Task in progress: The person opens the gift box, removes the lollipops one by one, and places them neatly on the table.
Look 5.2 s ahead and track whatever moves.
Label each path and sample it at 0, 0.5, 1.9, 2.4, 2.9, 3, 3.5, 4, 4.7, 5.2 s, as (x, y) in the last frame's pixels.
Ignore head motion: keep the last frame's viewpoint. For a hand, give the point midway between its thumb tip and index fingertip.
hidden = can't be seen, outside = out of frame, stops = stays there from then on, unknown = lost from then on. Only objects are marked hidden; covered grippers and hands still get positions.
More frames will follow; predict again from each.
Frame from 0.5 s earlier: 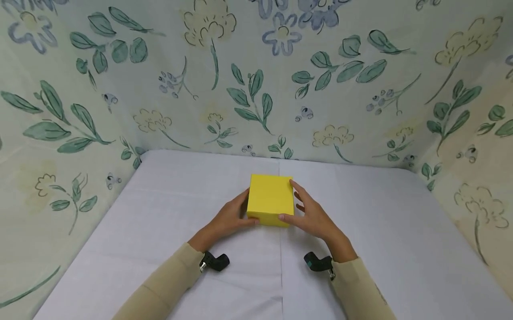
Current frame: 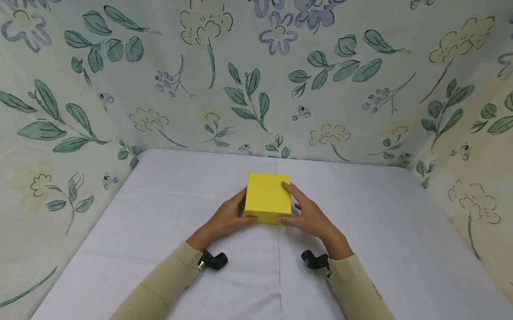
yellow box lid: (269, 194) (269, 194) (269, 189) (268, 188) (267, 187) (265, 185) (247, 174) (230, 164) (221, 160) (219, 180)
left hand: (258, 202) (259, 202) (257, 196) (255, 192) (253, 192) (252, 190) (235, 179) (219, 165) (203, 163) (201, 175)
right hand: (283, 201) (283, 201) (282, 198) (283, 198) (285, 194) (285, 194) (269, 180) (254, 167) (245, 159) (237, 167)

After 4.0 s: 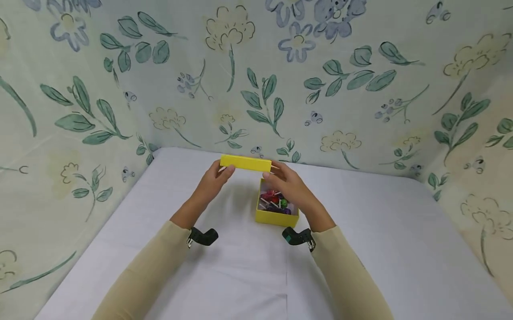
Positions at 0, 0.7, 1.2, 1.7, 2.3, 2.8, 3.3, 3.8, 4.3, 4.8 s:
yellow box lid: (246, 164) (236, 160) (233, 179) stops
left hand: (235, 164) (219, 161) (216, 173) (214, 178) (213, 176) (224, 174) (248, 178) (266, 188) (268, 197) (267, 199)
right hand: (269, 167) (260, 160) (252, 167) (246, 171) (261, 167) (289, 169) (305, 173) (303, 178) (304, 182) (293, 190)

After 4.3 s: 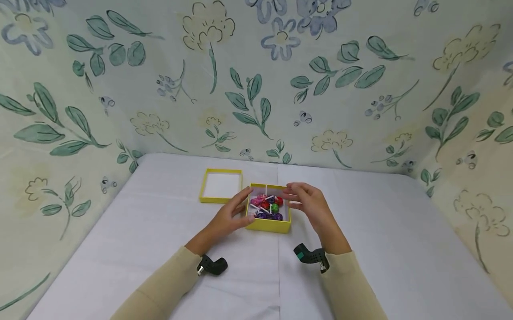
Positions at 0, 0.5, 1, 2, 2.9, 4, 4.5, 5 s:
red lollipop: (279, 202) (279, 202) hidden hidden (279, 202) (284, 191) (305, 192) (315, 199)
right hand: (294, 185) (283, 195) (282, 198) (279, 201) (286, 195) (302, 187) (326, 190) (335, 198)

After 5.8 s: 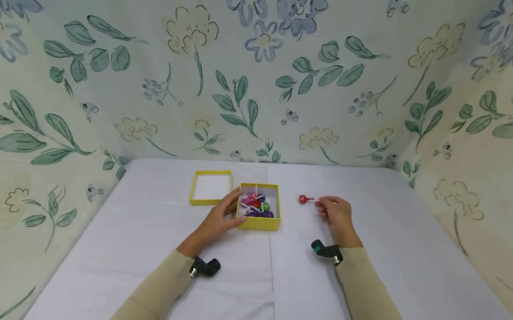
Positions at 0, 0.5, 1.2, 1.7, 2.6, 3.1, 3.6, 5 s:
right hand: (327, 198) (329, 201) (330, 199) (338, 196) (315, 187) (296, 184) (279, 188) (269, 194)

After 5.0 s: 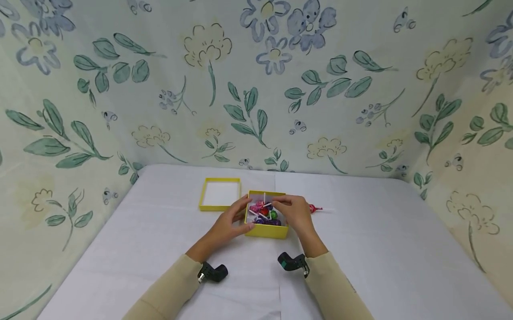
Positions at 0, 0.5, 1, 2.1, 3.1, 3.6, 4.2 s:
pink lollipop: (257, 207) (257, 207) (257, 207) (260, 206) (259, 200) (269, 197) (291, 199)
right hand: (277, 201) (274, 204) (274, 205) (278, 199) (283, 193) (295, 189) (316, 193)

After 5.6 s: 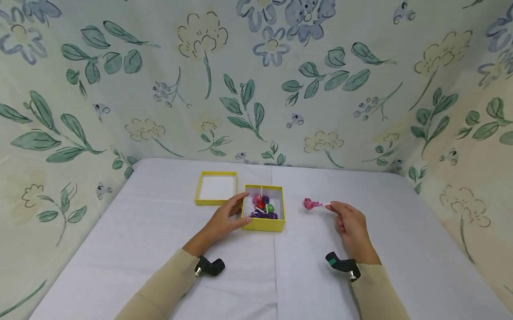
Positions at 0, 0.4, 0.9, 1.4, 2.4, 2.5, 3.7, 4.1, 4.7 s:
right hand: (337, 203) (337, 204) (337, 205) (340, 207) (339, 207) (340, 207) (338, 199) (325, 196) (306, 189)

